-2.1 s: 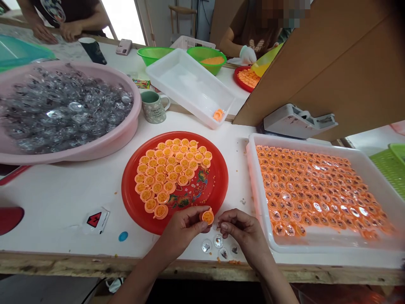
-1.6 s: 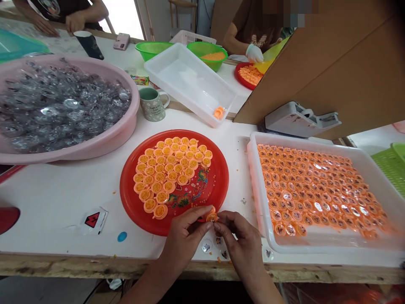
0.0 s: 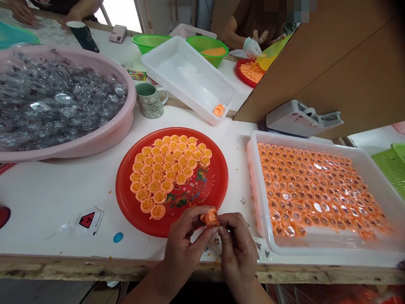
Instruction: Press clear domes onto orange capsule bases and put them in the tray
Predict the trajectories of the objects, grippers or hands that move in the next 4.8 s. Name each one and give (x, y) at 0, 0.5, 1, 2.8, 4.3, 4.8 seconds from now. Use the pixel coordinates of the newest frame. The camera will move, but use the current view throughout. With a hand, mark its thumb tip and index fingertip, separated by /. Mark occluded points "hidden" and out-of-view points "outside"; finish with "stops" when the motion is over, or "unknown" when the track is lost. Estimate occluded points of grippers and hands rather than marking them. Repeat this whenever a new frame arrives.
orange capsule base: (211, 219) (210, 216) (212, 220) (218, 204) (330, 220) (323, 225)
clear plastic dome: (211, 218) (211, 215) (212, 219) hidden (330, 219) (323, 224)
left hand: (214, 228)/(213, 213) (216, 219)/(215, 211) (216, 223)/(218, 212) unknown
right hand: (223, 226)/(218, 223) (222, 220)/(217, 216) (218, 219)/(217, 221) (207, 214)/(217, 213) (332, 221)/(340, 229) unknown

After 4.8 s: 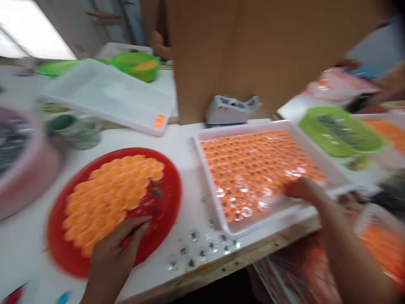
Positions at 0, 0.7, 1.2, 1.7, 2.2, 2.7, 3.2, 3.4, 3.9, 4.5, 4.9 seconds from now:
orange capsule base: (272, 197) (253, 213) stops
clear plastic dome: (272, 196) (253, 213) stops
orange capsule base: hidden (102, 257) (117, 251) (125, 250) (139, 250) (137, 249) (136, 252) (135, 251) (140, 251) (148, 255) (142, 249)
clear plastic dome: hidden hidden hidden hidden (164, 253) (154, 258) (147, 262) (148, 261) (153, 254) (151, 252) (144, 247)
left hand: (146, 227)/(147, 222) (100, 261)/(101, 254) (124, 247)/(128, 237) (133, 249)/(133, 240) (148, 250)/(149, 240) (148, 249)/(150, 240) (148, 252)/(148, 243) (146, 253)/(147, 241) (150, 254)/(152, 242) (153, 261)/(162, 228) (153, 254)/(155, 227)

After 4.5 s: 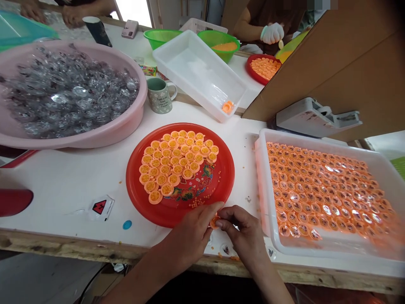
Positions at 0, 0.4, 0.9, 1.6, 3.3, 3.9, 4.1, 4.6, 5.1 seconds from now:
orange capsule base: (215, 222) (213, 215) (219, 219) (215, 215) (325, 235) stops
clear plastic dome: (216, 220) (214, 214) (219, 218) (215, 213) (325, 235) stops
orange capsule base: (155, 197) (155, 197) (155, 197) (155, 197) (160, 198) (167, 208) (178, 214) (215, 216) (221, 220)
clear plastic dome: hidden hidden hidden hidden hidden hidden (234, 223) (234, 225) (222, 219)
left hand: (211, 228)/(225, 205) (216, 223)/(220, 201) (218, 228)/(224, 211) (213, 220)/(215, 210) (161, 197)/(156, 195) (170, 208)/(168, 205) (184, 217)/(177, 211) (219, 221)/(218, 204) (223, 226)/(225, 217)
right hand: (217, 220)/(218, 219) (220, 218)/(221, 219) (224, 223)/(227, 222) (221, 223)/(222, 217) (267, 247)/(258, 245) (243, 231)/(232, 223) (240, 227)/(234, 221) (239, 224)/(239, 220) (226, 222)/(226, 218)

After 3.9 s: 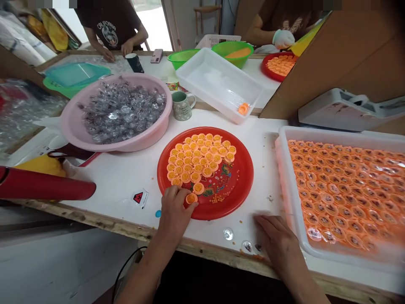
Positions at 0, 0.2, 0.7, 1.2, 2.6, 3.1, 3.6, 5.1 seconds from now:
orange capsule base: (191, 198) (200, 202) (233, 205) (239, 208) (246, 204) (263, 198) (269, 201) (322, 206)
clear plastic dome: hidden (255, 219) (256, 216) (243, 208) (248, 202) (266, 196) (273, 200) (326, 204)
left hand: (193, 200)/(192, 197) (206, 207)/(200, 201) (238, 211)/(237, 196) (242, 214)/(243, 207) (240, 208)/(238, 199) (261, 204)/(250, 192) (270, 205)/(261, 190) (241, 203)/(241, 191)
right hand: (265, 228)/(253, 220) (261, 224)/(255, 217) (258, 215)/(259, 213) (245, 212)/(245, 209) (249, 211)/(248, 202) (266, 206)/(266, 201) (273, 203)/(261, 202) (326, 217)/(324, 208)

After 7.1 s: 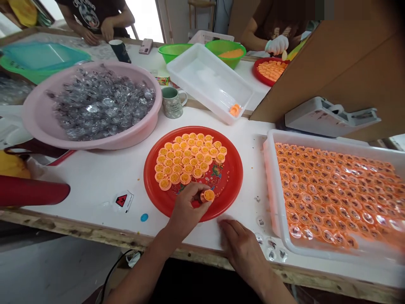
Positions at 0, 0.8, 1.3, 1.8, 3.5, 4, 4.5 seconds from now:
orange capsule base: (208, 196) (214, 208) (217, 209) (226, 207) (401, 239) (384, 242) (366, 245)
clear plastic dome: (217, 221) (215, 208) (219, 210) (226, 206) (401, 238) (384, 241) (366, 245)
orange capsule base: (185, 178) (185, 178) (185, 178) (185, 178) (194, 180) (197, 183) (200, 187)
left hand: (209, 199)/(210, 190) (215, 213)/(222, 207) (221, 214)/(225, 208) (220, 210)/(232, 200) (202, 183)/(202, 182) unknown
right hand: (232, 239)/(217, 226) (218, 201)/(218, 206) (225, 209)/(217, 205) (230, 212)/(229, 199) outside unknown

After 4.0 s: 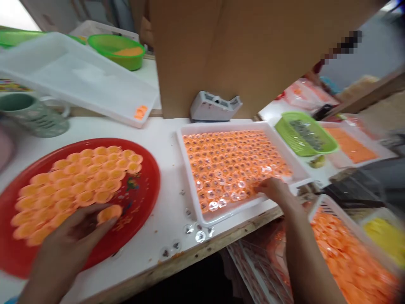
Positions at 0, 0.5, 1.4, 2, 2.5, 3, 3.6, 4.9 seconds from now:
orange capsule base: (260, 190) (251, 198) (251, 198) (251, 198) (251, 198) (251, 198) (251, 198) hidden
clear plastic dome: (260, 189) (251, 197) (251, 197) (251, 197) (251, 197) (251, 197) (251, 197) hidden
orange capsule base: (94, 218) (94, 223) (111, 233) (116, 232) (121, 233) (132, 232) (136, 230) (190, 198)
clear plastic dome: hidden hidden (130, 258) (125, 244) (132, 238) (130, 233) (130, 231) (187, 197)

